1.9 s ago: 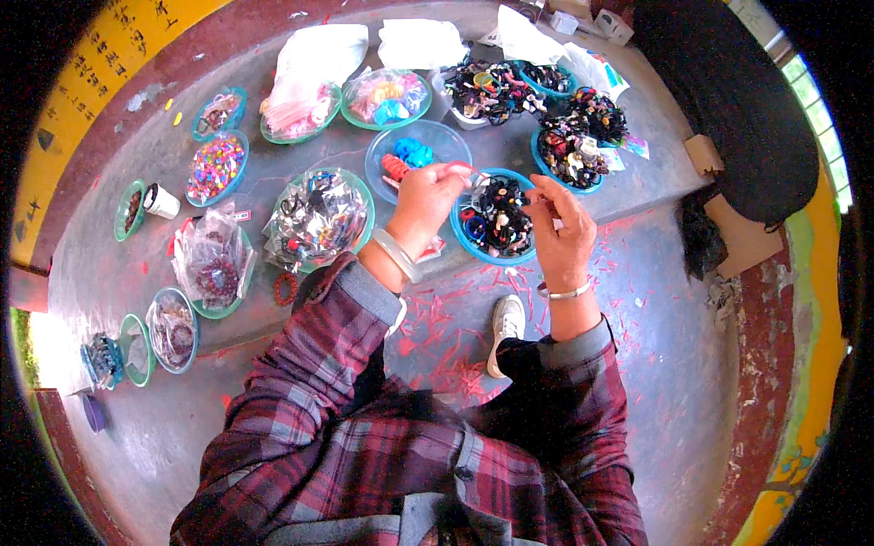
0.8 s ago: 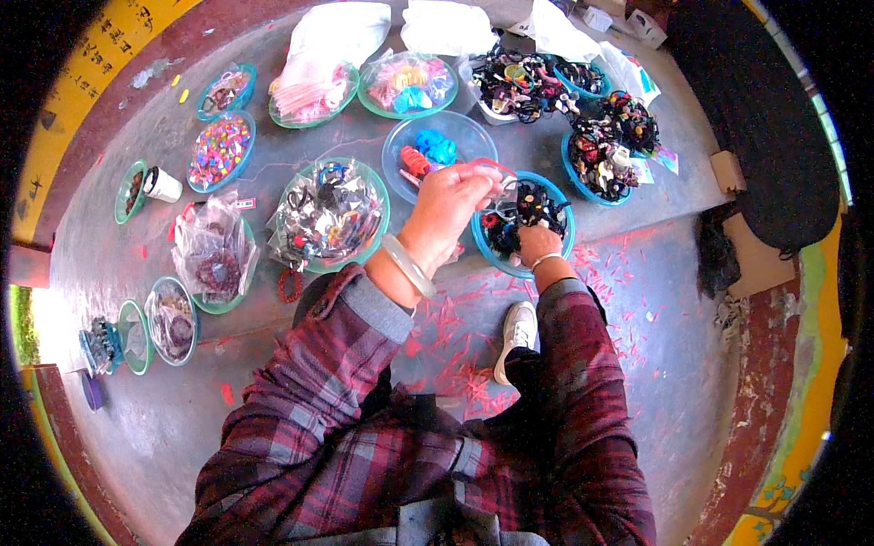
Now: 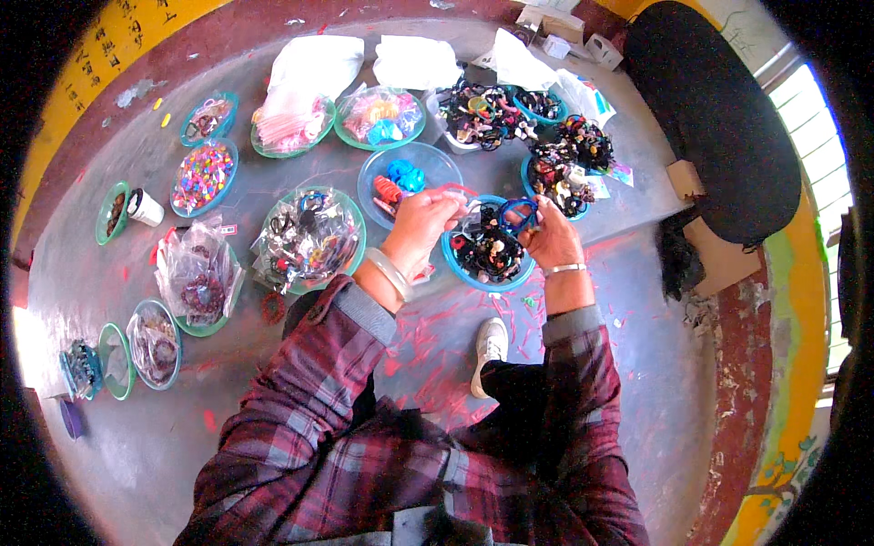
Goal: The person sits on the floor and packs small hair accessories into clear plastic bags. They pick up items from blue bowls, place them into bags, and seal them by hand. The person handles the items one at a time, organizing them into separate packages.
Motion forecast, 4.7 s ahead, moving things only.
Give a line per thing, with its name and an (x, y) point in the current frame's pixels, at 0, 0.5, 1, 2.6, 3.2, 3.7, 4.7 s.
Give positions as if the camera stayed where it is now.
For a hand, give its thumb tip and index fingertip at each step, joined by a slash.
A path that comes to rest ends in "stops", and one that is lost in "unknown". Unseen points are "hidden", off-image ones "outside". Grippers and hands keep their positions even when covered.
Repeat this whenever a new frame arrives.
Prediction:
small clear plastic bag: (462, 203) (490, 247) (489, 246) (484, 254) (474, 245) (479, 257) (478, 252)
blue hair tie: (518, 214) (519, 232) (515, 229) (522, 220) (529, 227) (505, 242) (507, 241)
left hand: (455, 198)/(466, 202) (485, 234)/(497, 237) (485, 227)/(494, 229) (489, 243)/(496, 244) (478, 232)/(482, 238) (487, 243)/(493, 251) (483, 228)/(494, 240)
right hand: (547, 200)/(537, 203) (522, 244)/(516, 219) (519, 232)/(522, 212) (526, 231)/(525, 207) (526, 234)/(526, 221) (499, 245)/(501, 229) (499, 246)/(500, 230)

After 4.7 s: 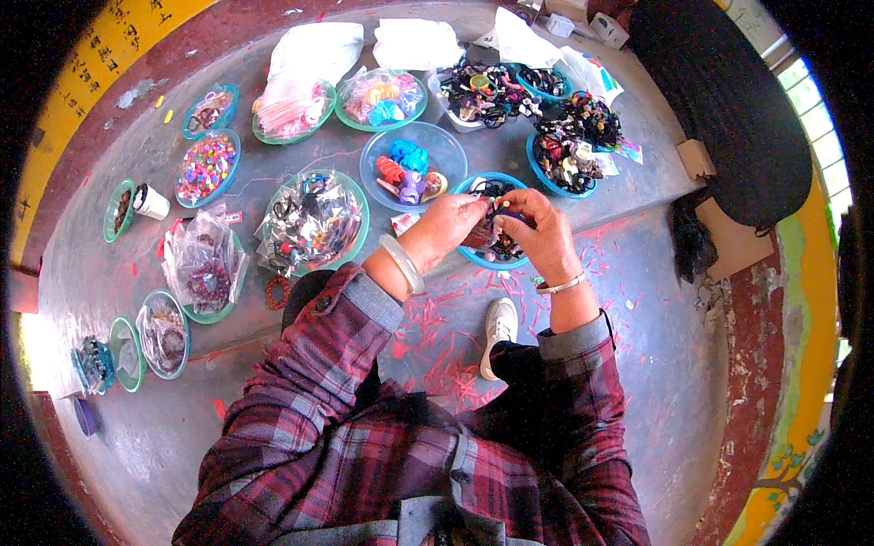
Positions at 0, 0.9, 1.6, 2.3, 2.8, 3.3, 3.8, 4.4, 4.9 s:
blue hair tie: (509, 216) (510, 231) (511, 221) (506, 231) (494, 231) (496, 234) (488, 228) stops
right hand: (501, 221)/(503, 205) (510, 233)/(502, 214) (514, 230)/(511, 200) (507, 236)/(502, 214) (514, 226)/(512, 214) (508, 231)/(506, 219) (515, 232)/(511, 205) (507, 234)/(505, 220) (511, 220)/(514, 212)

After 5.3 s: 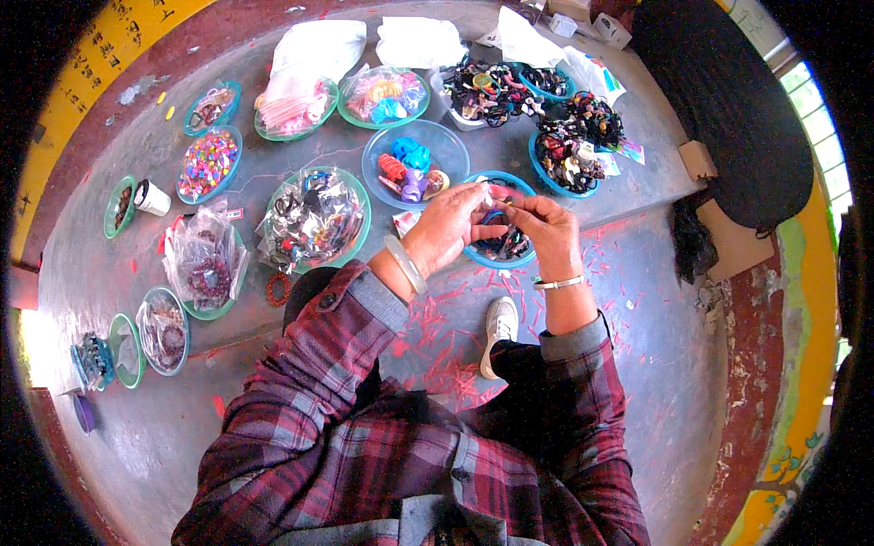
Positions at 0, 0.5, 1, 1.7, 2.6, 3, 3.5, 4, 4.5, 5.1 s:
small clear plastic bag: (496, 212) (529, 201) (524, 202) (511, 220) (508, 219) (510, 217) (497, 225) (494, 230) stops
blue hair tie: (496, 218) (527, 209) (521, 207) (511, 225) (508, 226) (510, 227) (495, 232) hidden hidden hidden
left hand: (481, 184)/(499, 189) (508, 199)/(514, 215) (509, 233)/(507, 230) (495, 193)/(510, 194) (493, 195)/(511, 199) (499, 201)/(517, 204) (498, 211)/(511, 213) (496, 234)/(499, 226) stops
right hand: (510, 209)/(511, 207) (555, 193)/(551, 194) (552, 193)/(550, 197) (523, 203)/(519, 204) (536, 196)/(527, 201) (540, 198)/(532, 204) (511, 212)/(511, 206) (506, 222)/(505, 219) (506, 222)/(508, 220) (506, 224)/(509, 225)

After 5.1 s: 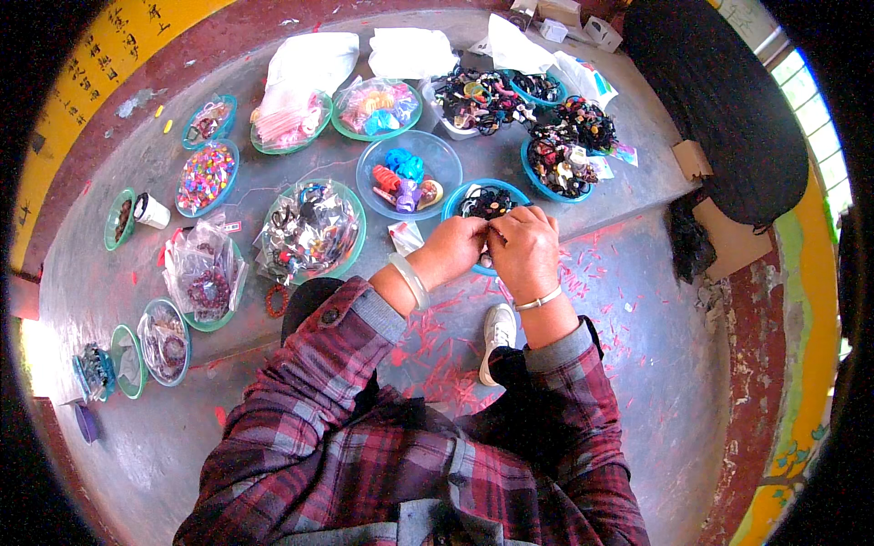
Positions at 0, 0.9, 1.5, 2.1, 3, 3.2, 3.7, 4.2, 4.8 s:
left hand: (488, 236)/(491, 234) (491, 240)/(491, 235) (487, 230)/(495, 227) (489, 232)/(496, 227) (492, 227)/(500, 222) (492, 224)/(501, 225) (490, 217)/(500, 220) (489, 222)/(496, 211) (493, 227)/(500, 221)
right hand: (497, 232)/(499, 233) (496, 230)/(499, 229) (513, 218)/(513, 212) (499, 230)/(501, 226) (502, 220)/(504, 218) (503, 219)/(504, 217) (512, 219)/(512, 214) (503, 223)/(504, 217) (504, 224)/(506, 220)

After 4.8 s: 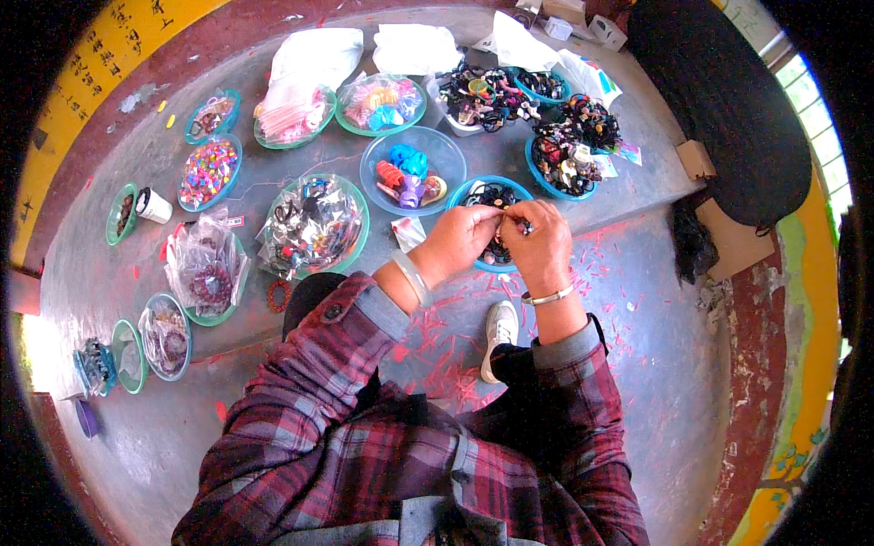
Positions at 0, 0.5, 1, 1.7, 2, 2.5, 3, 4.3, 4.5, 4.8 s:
small clear plastic bag: (498, 235) (498, 233) (497, 222) (487, 231) (491, 233) (496, 239) (499, 237) (502, 236) (507, 232) (514, 245)
blue hair tie: hidden hidden (493, 224) (485, 228) (489, 230) (495, 239) (495, 235) (499, 236) (505, 233) (512, 249)
thin red adhesive backing strip: hidden (505, 216) (537, 214) (598, 274) hidden hidden hidden hidden hidden hidden
left hand: (498, 223)/(505, 218) (495, 219)/(503, 218) (480, 199)/(496, 206) (475, 200)/(491, 204) (480, 202)/(496, 208) (486, 207)/(502, 213) (489, 206)/(503, 213) (490, 207)/(506, 215) (490, 208)/(506, 215) (494, 208)/(513, 215)
right hand: (509, 221)/(510, 216) (516, 219)/(518, 212) (557, 219)/(555, 214) (602, 271)/(604, 268) (609, 275)/(610, 277) (631, 267)/(615, 271) (621, 285)/(618, 289) (641, 258)/(626, 254) (617, 255)/(613, 249) (539, 237)/(540, 229)

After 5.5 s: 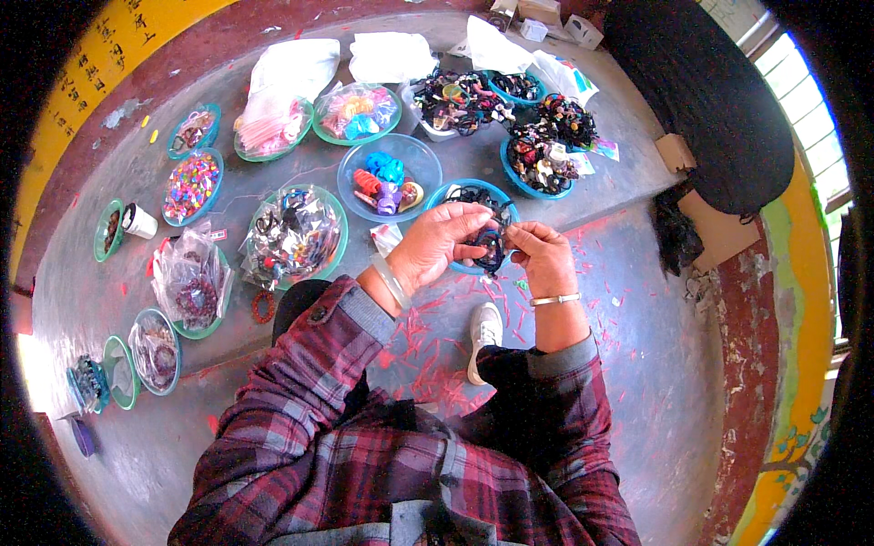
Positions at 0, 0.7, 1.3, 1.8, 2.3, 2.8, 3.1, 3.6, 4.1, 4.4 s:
left hand: (475, 214)/(489, 216) (476, 222)/(486, 219) (471, 217)/(481, 213) (469, 210)/(482, 207) (478, 221)/(482, 223) (482, 222)/(486, 228) (480, 216)/(487, 226) (486, 227)/(489, 224) (481, 231)/(483, 232) (476, 220)/(480, 228)

